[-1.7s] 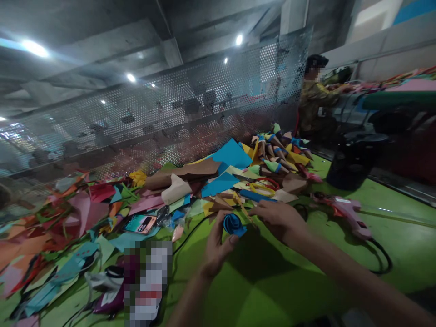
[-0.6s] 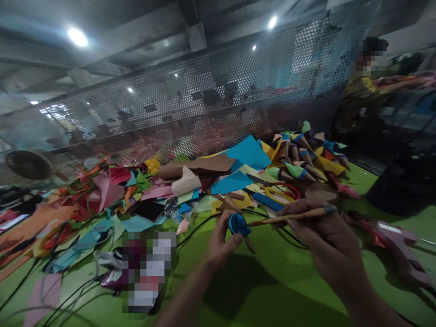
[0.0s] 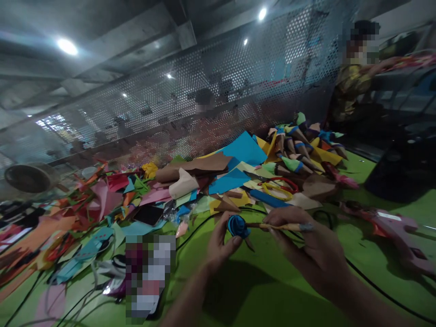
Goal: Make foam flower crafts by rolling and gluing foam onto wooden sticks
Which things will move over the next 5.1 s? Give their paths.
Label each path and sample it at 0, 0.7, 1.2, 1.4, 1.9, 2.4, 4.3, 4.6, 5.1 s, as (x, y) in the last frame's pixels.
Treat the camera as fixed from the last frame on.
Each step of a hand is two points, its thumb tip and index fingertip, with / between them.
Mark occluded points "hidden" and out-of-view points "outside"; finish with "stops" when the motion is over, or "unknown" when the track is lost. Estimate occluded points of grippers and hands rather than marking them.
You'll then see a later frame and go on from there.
right hand: (276, 229)/(273, 227) (273, 238)/(266, 236) (274, 235)/(269, 231) (277, 233)/(273, 230) (278, 230)/(275, 227) (284, 226)/(284, 220) (284, 230)/(285, 224) (279, 228)/(278, 222) (279, 229)/(276, 223)

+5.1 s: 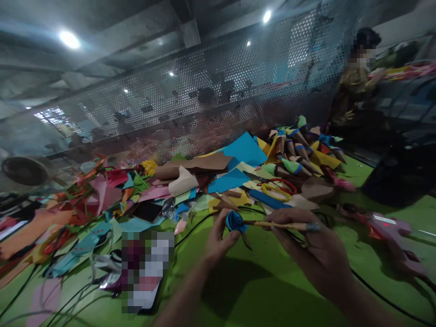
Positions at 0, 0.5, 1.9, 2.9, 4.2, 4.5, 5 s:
blue rolled foam flower: (235, 221) (235, 222) (234, 221) (234, 220) (226, 211) (236, 210) (237, 212)
wooden stick tool with blue end: (279, 225) (282, 223) (280, 222) (281, 223) (249, 235) stops
left hand: (240, 230)/(239, 214) (239, 229)/(237, 216) (236, 230)/(232, 211) (236, 229)/(235, 213) (226, 222)/(232, 213) (238, 223)/(239, 210) (242, 224)/(240, 215)
right hand: (278, 228)/(276, 222) (279, 225)/(276, 220) (279, 226)/(276, 219) (279, 227)/(277, 221) (265, 241)/(246, 223) (260, 228)/(251, 220) (260, 227)/(249, 219)

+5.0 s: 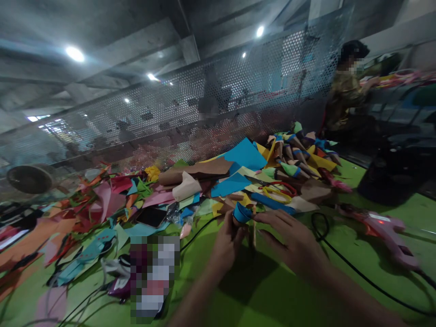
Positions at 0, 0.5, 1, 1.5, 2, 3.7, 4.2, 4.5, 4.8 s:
blue rolled foam flower: (241, 214) (248, 220) (248, 221) (241, 219) (238, 217) hidden hidden hidden (203, 210)
left hand: (246, 225)/(244, 217) (253, 229)/(251, 217) (257, 231)/(251, 224) (249, 224)/(247, 218) (242, 224)/(240, 211) unknown
right hand: (263, 227)/(253, 219) (264, 223)/(263, 226) (262, 228)/(259, 232) (259, 235)/(251, 231) (261, 231)/(254, 225) unknown

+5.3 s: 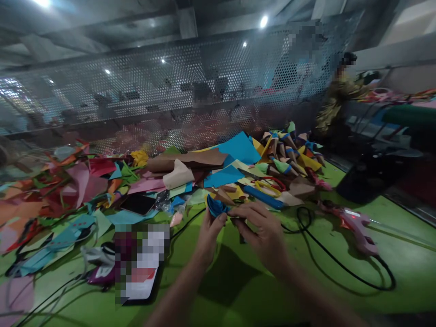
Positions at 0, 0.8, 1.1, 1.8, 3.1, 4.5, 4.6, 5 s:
blue rolled foam flower: (217, 207) (227, 209) (228, 209) (229, 210) (224, 206) (228, 208) stops
left hand: (225, 212)/(223, 215) (229, 220)/(230, 211) (230, 218)/(231, 208) (233, 220)/(231, 207) (226, 215)/(227, 207) (227, 220)/(228, 208) stops
right hand: (237, 216)/(229, 216) (241, 217)/(238, 217) (240, 215)/(240, 219) (239, 215)/(240, 220) (238, 216)/(234, 212) (237, 217)/(234, 220) stops

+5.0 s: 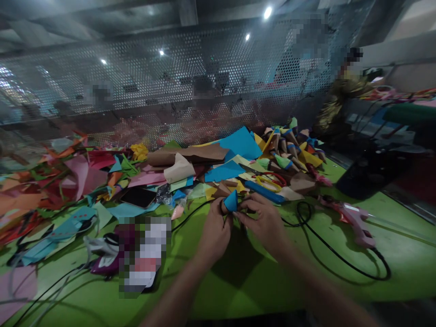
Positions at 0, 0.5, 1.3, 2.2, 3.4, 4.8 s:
blue rolled foam flower: (230, 203) (233, 203) (238, 201) (241, 206) (241, 209) (221, 203)
left hand: (229, 213)/(230, 201) (227, 216)/(230, 203) (228, 218)/(229, 198) (233, 217)/(234, 202) (243, 220)/(238, 202) (224, 206)/(224, 202)
right hand: (236, 210)/(237, 214) (235, 211)/(240, 221) (238, 206)/(247, 219) (244, 211)/(242, 188) (241, 210)/(241, 205) (247, 209)/(242, 210)

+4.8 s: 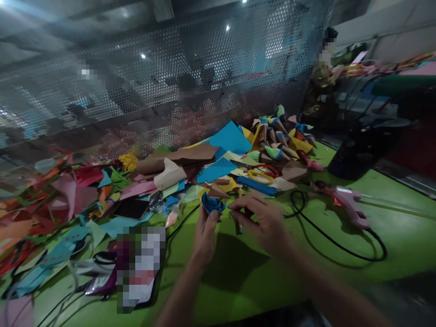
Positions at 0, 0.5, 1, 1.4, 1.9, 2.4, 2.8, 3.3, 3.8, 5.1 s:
right hand: (235, 209)/(230, 211) (234, 213)/(226, 211) (233, 216)/(225, 213) (233, 217)/(226, 215) (233, 218)/(230, 218) (232, 216)/(225, 213) (233, 216)/(225, 215) (235, 215)/(225, 211) (234, 216)/(225, 212) (343, 206)/(341, 202)

